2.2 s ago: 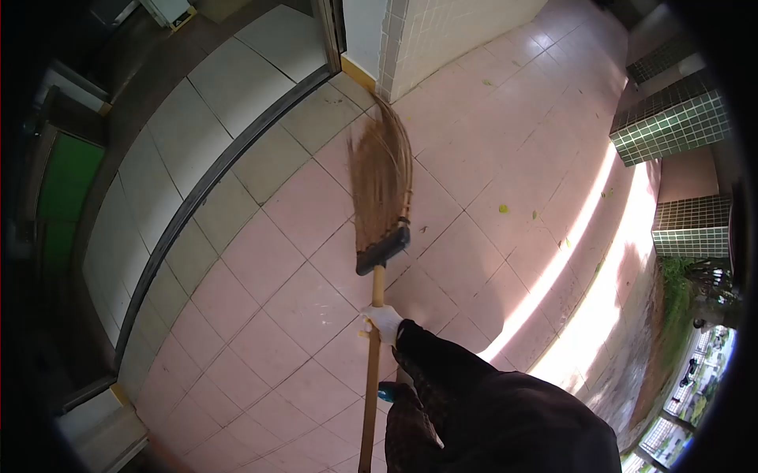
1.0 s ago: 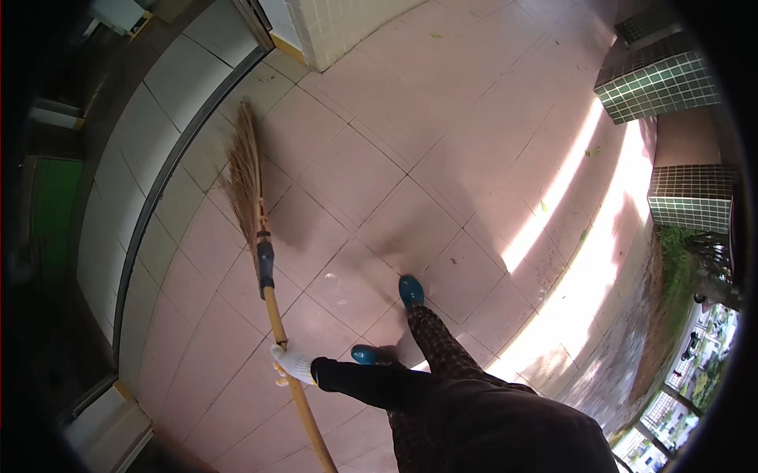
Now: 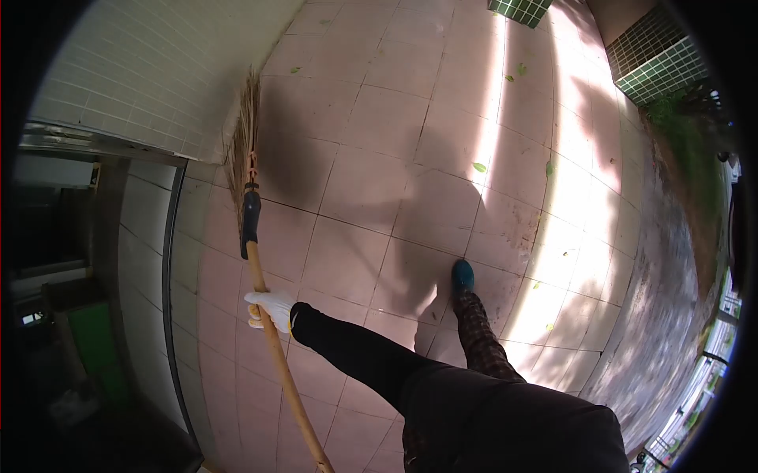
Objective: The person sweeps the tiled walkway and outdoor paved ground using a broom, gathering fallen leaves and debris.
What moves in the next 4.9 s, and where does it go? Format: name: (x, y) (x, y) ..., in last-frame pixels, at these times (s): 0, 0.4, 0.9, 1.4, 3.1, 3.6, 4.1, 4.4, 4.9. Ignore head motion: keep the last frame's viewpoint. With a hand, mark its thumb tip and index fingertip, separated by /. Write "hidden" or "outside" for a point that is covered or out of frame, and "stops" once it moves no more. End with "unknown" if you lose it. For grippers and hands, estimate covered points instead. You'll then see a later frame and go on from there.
straw broom with bamboo handle: (251, 242) (462, 182) (679, 274) (683, 396) (675, 353) (654, 405) (682, 404) (659, 423) (670, 405)
left hand: (364, 443)/(352, 446) (455, 380)/(438, 384) outside unknown
right hand: (250, 297)/(257, 300) (444, 248)/(447, 253) (620, 281)/(618, 282) unknown

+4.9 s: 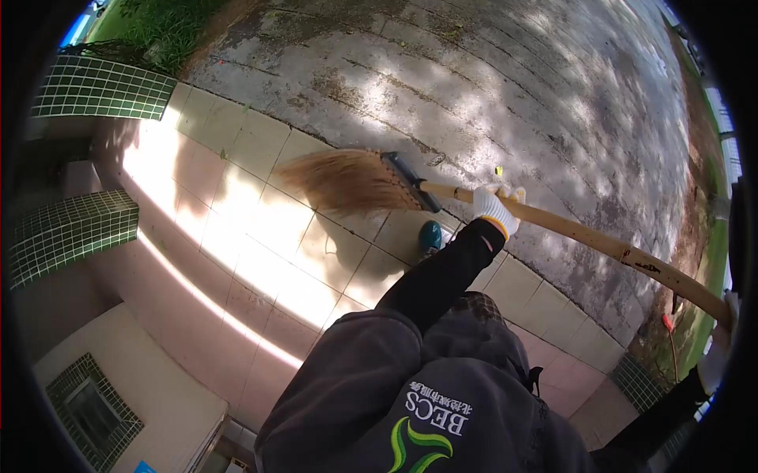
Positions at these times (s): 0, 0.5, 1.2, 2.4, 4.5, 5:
straw broom with bamboo handle: (438, 190) (487, 150) (614, 171) (632, 161) (642, 160) hidden
left hand: (494, 184)/(491, 194) (594, 157)/(593, 170) (597, 181)/(597, 190) (619, 167)/(622, 171) (571, 169)/(577, 175) unknown

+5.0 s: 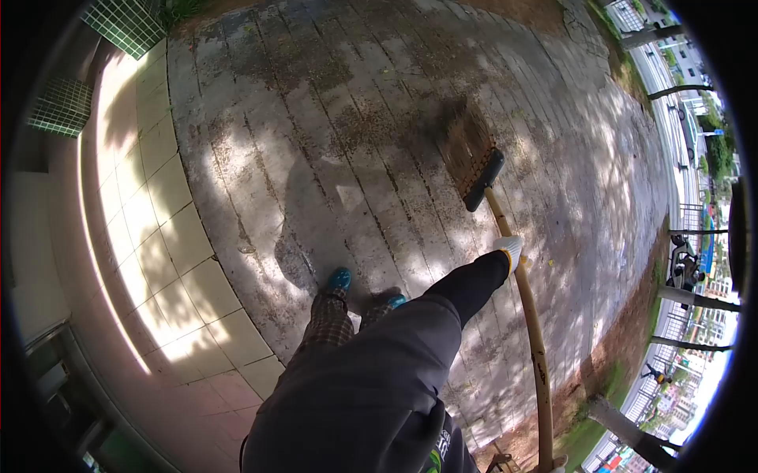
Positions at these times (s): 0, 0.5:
straw broom with bamboo handle: (544, 312) (706, 124)

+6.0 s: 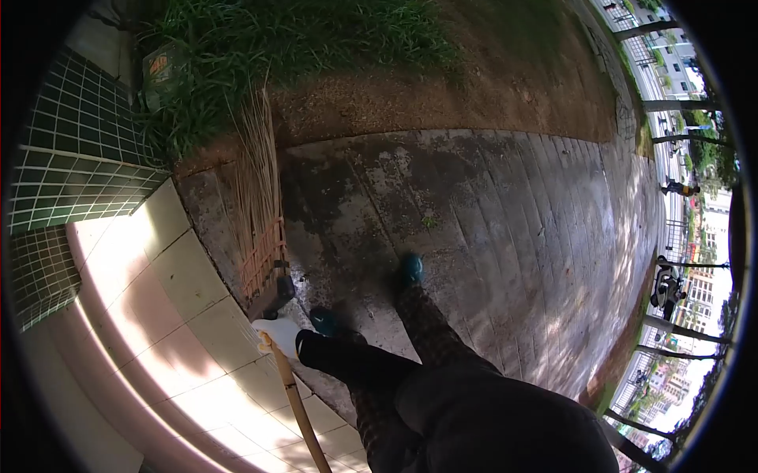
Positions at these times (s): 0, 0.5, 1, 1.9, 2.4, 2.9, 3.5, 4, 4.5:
straw broom with bamboo handle: hidden (523, 248) (539, 257) (550, 342) (550, 380) (493, 424) (562, 436) (560, 407) (610, 378)

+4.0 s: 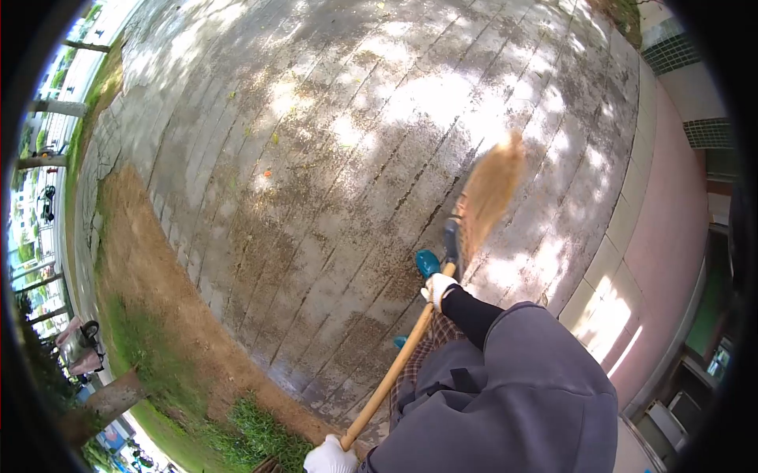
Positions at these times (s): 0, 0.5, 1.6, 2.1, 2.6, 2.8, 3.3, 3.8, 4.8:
straw broom with bamboo handle: (451, 263) (316, 204) hidden outside (665, 31) (678, 136) (692, 176) (688, 129) (664, 89)
left hand: (347, 446)/(341, 449) (276, 441)/(277, 443) unknown
right hand: (424, 271)/(425, 277) (296, 238)/(299, 243) unknown

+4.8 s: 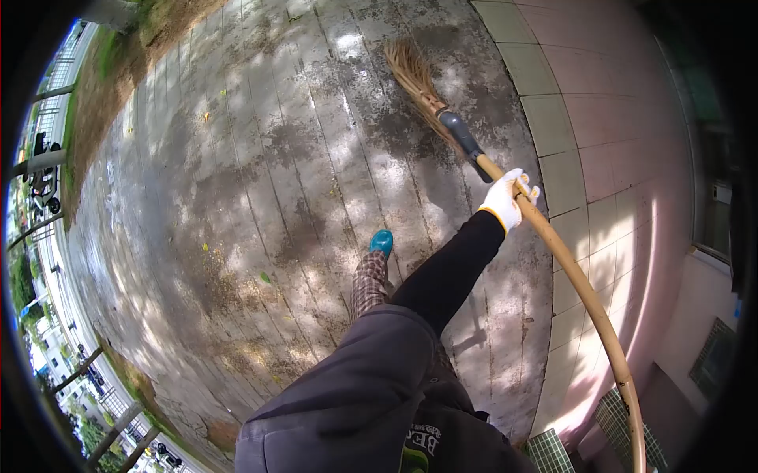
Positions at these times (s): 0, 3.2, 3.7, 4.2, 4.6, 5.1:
straw broom with bamboo handle: (487, 166) (434, 5) outside outside outside hidden
left hand: (489, 183)/(490, 190) (463, 56)/(462, 57) (413, 4)/(412, 2) outside outside unknown

